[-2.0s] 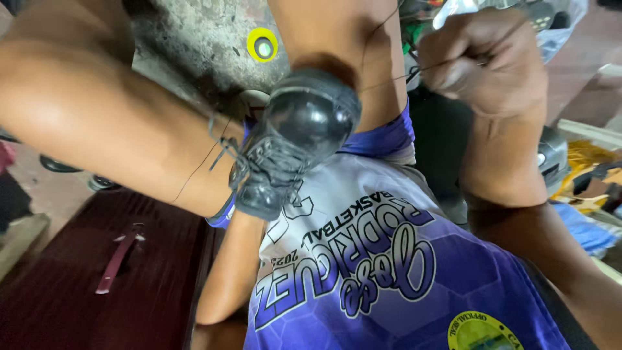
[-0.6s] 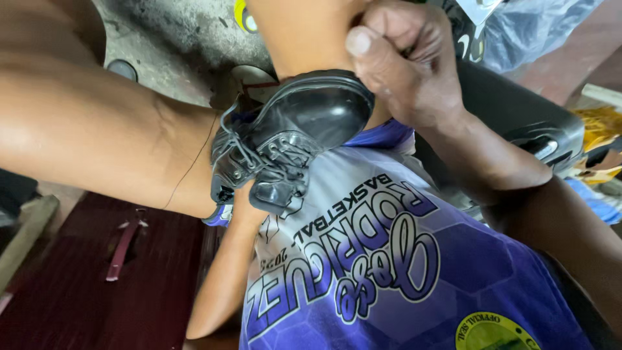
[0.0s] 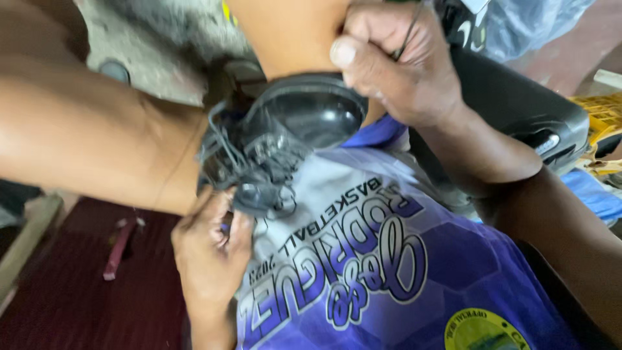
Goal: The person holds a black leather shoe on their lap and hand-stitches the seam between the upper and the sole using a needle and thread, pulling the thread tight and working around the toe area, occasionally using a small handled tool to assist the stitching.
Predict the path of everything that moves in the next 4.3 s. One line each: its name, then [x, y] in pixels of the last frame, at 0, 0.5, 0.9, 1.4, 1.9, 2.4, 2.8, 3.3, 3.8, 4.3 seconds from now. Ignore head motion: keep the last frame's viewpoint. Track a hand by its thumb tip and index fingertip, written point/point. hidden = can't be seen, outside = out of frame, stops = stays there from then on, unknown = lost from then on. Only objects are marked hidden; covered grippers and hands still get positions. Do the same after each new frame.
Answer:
black leather shoe: [280, 139] [285, 115] [281, 116] [293, 122] [269, 124] [283, 139] [291, 133] [313, 124] [281, 166] [286, 161]
small wooden-handled stitching awl: [406, 41] [408, 80] [400, 48] [444, 50] [407, 61] [401, 83] [383, 110] [363, 138] [347, 162] [335, 161]
black stitching thread: [181, 160] [180, 156] [185, 160] [185, 155] [187, 163] [197, 158] [199, 150] [167, 151] [164, 161] [164, 161]
left hand: [242, 206]/[236, 185] [362, 151]/[334, 99] [358, 143]/[334, 98] [350, 154]/[318, 89] [373, 152]/[344, 102] [201, 200]/[181, 208] [149, 235]/[128, 240] [348, 162]/[340, 86] [327, 213]/[302, 148] [330, 202]/[302, 144]
right hand: [342, 45]/[375, 82] [351, 91]/[381, 114] [342, 50]/[365, 84] [393, 65]/[389, 84] [352, 62]/[362, 89] [344, 81]/[353, 92] [415, 13]/[408, 41] [467, 37]/[454, 38] [374, 154]/[356, 147] [368, 164]/[344, 153]

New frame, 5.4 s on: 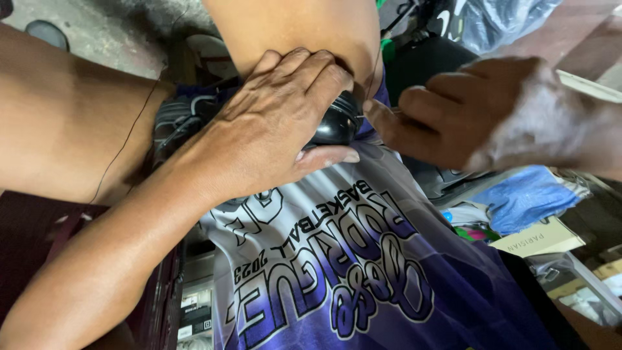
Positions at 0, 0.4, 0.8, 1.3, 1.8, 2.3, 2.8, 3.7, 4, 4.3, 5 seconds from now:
black leather shoe: [253, 117] [243, 112] [229, 111] [218, 109] [231, 128] [250, 136] [202, 96] [231, 65] [242, 54] [244, 55] [237, 63]
small wooden-handled stitching awl: [367, 116] [369, 113] [365, 114] [370, 111] [376, 108] [381, 105] [385, 82] [396, 28] [411, 11] [412, 10] [404, 32]
black stitching thread: [126, 141] [126, 141] [126, 141] [126, 141] [126, 141] [126, 141] [126, 141] [130, 158] [126, 178] [154, 164] [97, 190]
left hand: [352, 160]/[339, 80] [354, 158]/[344, 77] [350, 159]/[338, 77] [344, 160]/[334, 76] [316, 177]/[271, 84] [227, 233]/[234, 167] [209, 203]/[219, 115] [108, 197]/[39, 199] [150, 167]/[78, 158] [36, 238]/[32, 234] [88, 206]/[87, 196]
right hand: [407, 123]/[386, 108] [411, 116]/[375, 104] [406, 121]/[377, 111] [452, 44]/[387, 77] [371, 112]/[372, 106] [381, 112]/[383, 111] [351, 87]/[355, 82] [367, 43]/[367, 36] [376, 27]/[384, 22] [378, 26]/[388, 22] [380, 42]/[384, 34]

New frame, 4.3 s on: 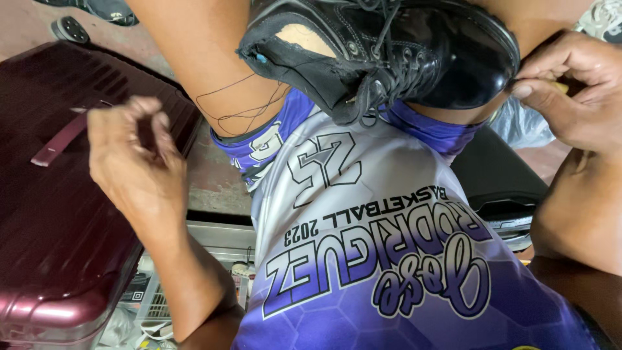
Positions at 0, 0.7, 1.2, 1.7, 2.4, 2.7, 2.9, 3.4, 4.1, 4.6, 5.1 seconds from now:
black leather shoe: [381, 56] [376, 58] [374, 53] [352, 65] [348, 76] [359, 59] [353, 64] [346, 68] [343, 65] [354, 67] [456, 49]
small wooden-handled stitching awl: [552, 87] [542, 98] [554, 111] [500, 111] [513, 103] [519, 99] [508, 104] [504, 99] [495, 97] [544, 104] [561, 123]
black stitching thread: [238, 105] [197, 101] hidden hidden hidden hidden hidden hidden hidden [454, 89] [457, 92]
left hand: [165, 112]/[165, 105] [284, 103]/[278, 95] [297, 87]/[296, 90] [352, 97]/[362, 85] [343, 110]/[364, 81] [343, 89]/[364, 62] [340, 87]/[361, 61] [328, 88]/[348, 66] [324, 88]/[341, 71] [308, 99]/[322, 78] [529, 122]/[559, 100]
right hand: [516, 86]/[527, 86] [515, 97]/[525, 93] [516, 111]/[526, 105] [518, 119]/[522, 117] [494, 123]/[511, 114] [509, 106]/[532, 99] [511, 106]/[530, 101] [500, 118]/[531, 96] [509, 132]/[551, 124] [513, 126]/[564, 118] [516, 121]/[568, 128]

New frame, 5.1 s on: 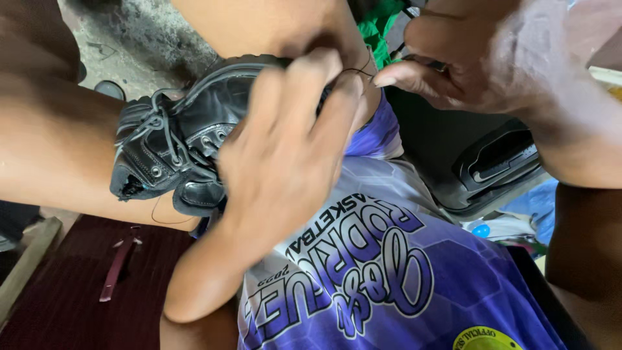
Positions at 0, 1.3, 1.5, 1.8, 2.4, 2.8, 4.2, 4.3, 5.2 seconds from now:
black leather shoe: [209, 131] [194, 143] [197, 144] [189, 136] [211, 132] [233, 116] [235, 114] [237, 113] [251, 111]
small wooden-handled stitching awl: [432, 64] hidden hidden hidden [372, 70] [380, 60] [380, 61] [382, 58] [383, 86]
black stitching thread: [358, 72] [104, 245] [118, 242] [320, 115] hidden hidden [159, 186] [158, 187] [152, 194]
left hand: [345, 119]/[335, 100] [373, 137]/[321, 47] [367, 136]/[324, 44] [238, 159]/[191, 123] [202, 180]/[196, 176] [154, 195]/[158, 189] [75, 235]/[75, 242] [119, 222]/[116, 216] [231, 138]/[226, 131]
right hand: [390, 87]/[445, 62] [443, 9]/outside [441, 43]/[435, 5] [416, 76]/[393, 52] [333, 115]/[353, 35] [340, 105]/[360, 36] [340, 102]/[361, 30] [340, 100]/[363, 28] [366, 123]/[370, 45]

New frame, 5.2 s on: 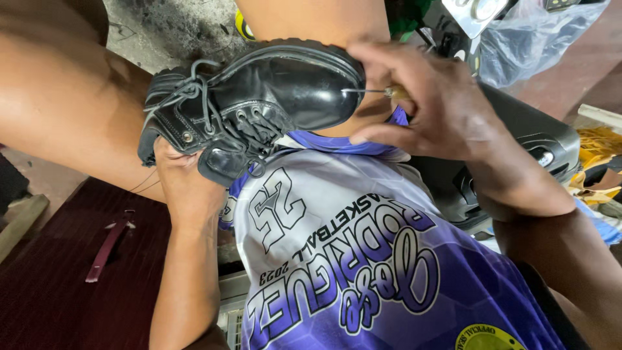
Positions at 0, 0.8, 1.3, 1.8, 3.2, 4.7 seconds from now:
black leather shoe: [255, 105] [218, 109] [225, 132] [239, 124] [211, 140] [201, 95]
small wooden-handled stitching awl: [389, 92] [339, 19] [364, 108] [370, 61] [333, 154] [342, 123]
black stitching thread: [146, 183] [138, 178] [131, 175] [128, 177] [95, 173] [95, 173]
left hand: [232, 133]/[227, 125] [204, 163]/[199, 159] [332, 167]/[309, 107] [315, 158]/[291, 115] [318, 190]/[322, 130] [316, 161]/[329, 91]
right hand: [369, 128]/[378, 50] [308, 40]/[340, 71] [347, 116]/[361, 136] [362, 77]/[371, 103] [371, 158]/[346, 147] [372, 127]/[356, 120]

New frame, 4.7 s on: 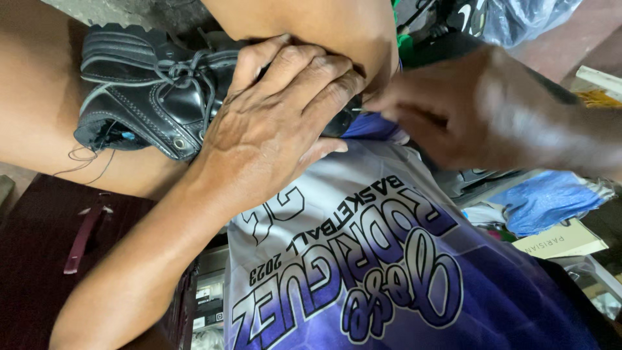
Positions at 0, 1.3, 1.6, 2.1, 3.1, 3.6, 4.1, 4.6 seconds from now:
black leather shoe: [204, 92] [189, 115] [217, 122] [228, 115] [294, 46] [293, 43] [271, 65] [214, 91]
small wooden-handled stitching awl: [363, 110] hidden [394, 110] [374, 112] outside outside [494, 8] [441, 51]
black stitching thread: [87, 163] [87, 163] [87, 163] [87, 163] [111, 168] [140, 169] [119, 179] [90, 191]
left hand: [335, 156]/[355, 77] [276, 191]/[234, 133] [202, 218]/[180, 175] [254, 188]/[259, 148] [168, 169]/[143, 168] [63, 231]/[41, 242] [139, 223]/[144, 225] [215, 136]/[208, 122]
right hand: [399, 116]/[380, 107] [380, 118]/[391, 112] [407, 120]/[407, 109] [383, 124]/[390, 108] outside outside [449, 25]/[455, 16] [406, 69]/[423, 50]

